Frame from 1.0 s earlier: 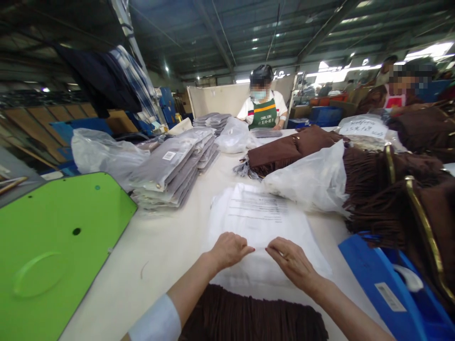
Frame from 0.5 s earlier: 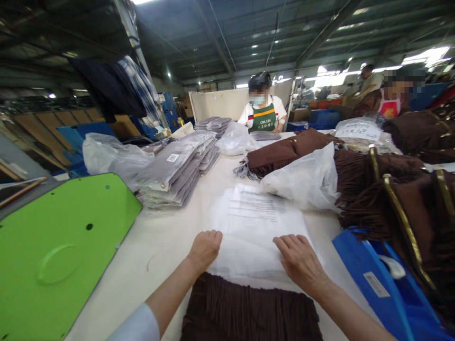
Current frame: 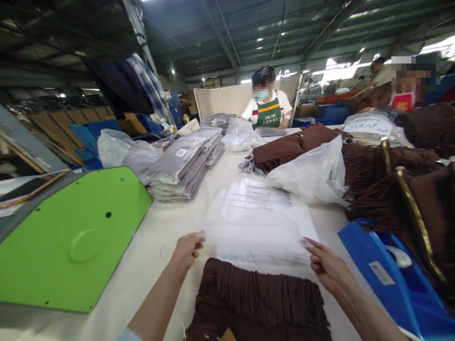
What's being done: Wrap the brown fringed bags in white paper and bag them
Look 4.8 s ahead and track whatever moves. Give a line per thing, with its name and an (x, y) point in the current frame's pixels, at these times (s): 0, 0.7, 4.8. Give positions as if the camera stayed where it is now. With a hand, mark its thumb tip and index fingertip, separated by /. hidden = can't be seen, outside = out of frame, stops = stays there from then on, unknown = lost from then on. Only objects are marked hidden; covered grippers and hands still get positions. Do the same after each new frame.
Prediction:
translucent printed plastic bag: (257, 225) (263, 231) (263, 236)
left hand: (203, 229)/(203, 235) (211, 252)/(214, 251) (305, 306)/(305, 286)
right hand: (303, 243)/(303, 240) (305, 266)/(306, 279) (334, 307)/(324, 313)

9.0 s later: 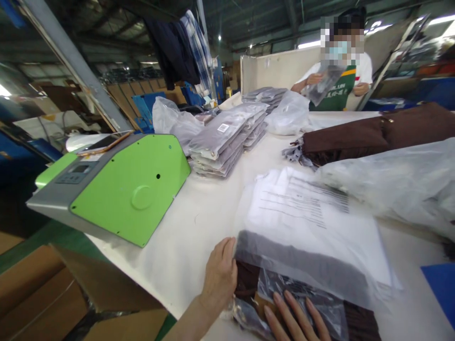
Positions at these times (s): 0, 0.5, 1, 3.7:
translucent printed plastic bag: (302, 232) (298, 228) (290, 226) (306, 238)
brown fringed bag: hidden (295, 282) (286, 269) (306, 255)
small clear plastic packet: hidden (297, 280) (287, 264) hidden
left hand: (227, 257)/(234, 238) (224, 262)/(234, 263) (270, 305)/(282, 302) (272, 255)/(264, 249)

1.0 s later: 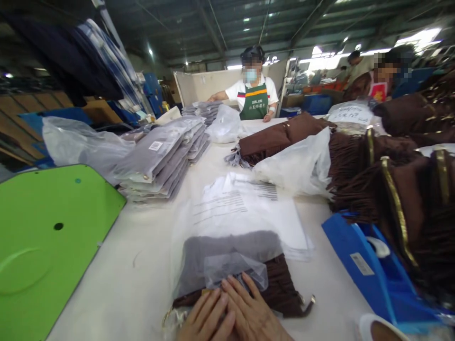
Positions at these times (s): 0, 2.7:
translucent printed plastic bag: (231, 232) (249, 237)
brown fringed bag: (235, 277) (250, 253)
left hand: (223, 325)/(235, 313) (227, 265)/(219, 262)
right hand: (234, 317)/(223, 300) (187, 297)/(189, 301)

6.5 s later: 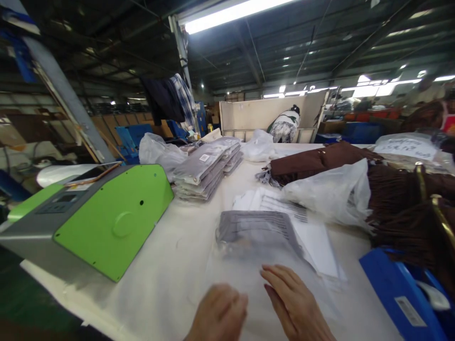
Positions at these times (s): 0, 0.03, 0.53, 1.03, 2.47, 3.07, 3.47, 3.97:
translucent printed plastic bag: (259, 256) (259, 256) (258, 256) (259, 254) (251, 306) (251, 302) (244, 298) (248, 285)
brown fringed bag: (259, 237) (259, 237) (259, 237) (259, 237) (251, 296) (252, 294) (248, 291) (245, 280)
right hand: (268, 296)/(259, 279) (262, 286)/(252, 272) (319, 285)/(298, 275) (325, 305)/(300, 277) outside/(307, 332) (310, 313)/(311, 336) (316, 320)/(317, 336) outside

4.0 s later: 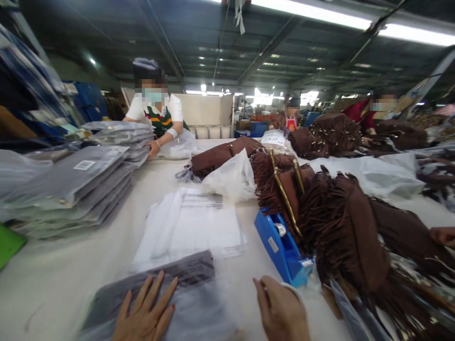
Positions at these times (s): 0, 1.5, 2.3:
translucent printed plastic bag: (160, 303) (150, 329) (150, 324)
brown fringed bag: (160, 298) (160, 315) (163, 308)
right hand: (259, 280)/(259, 284) (220, 308)/(226, 321) (186, 332)/(178, 299)

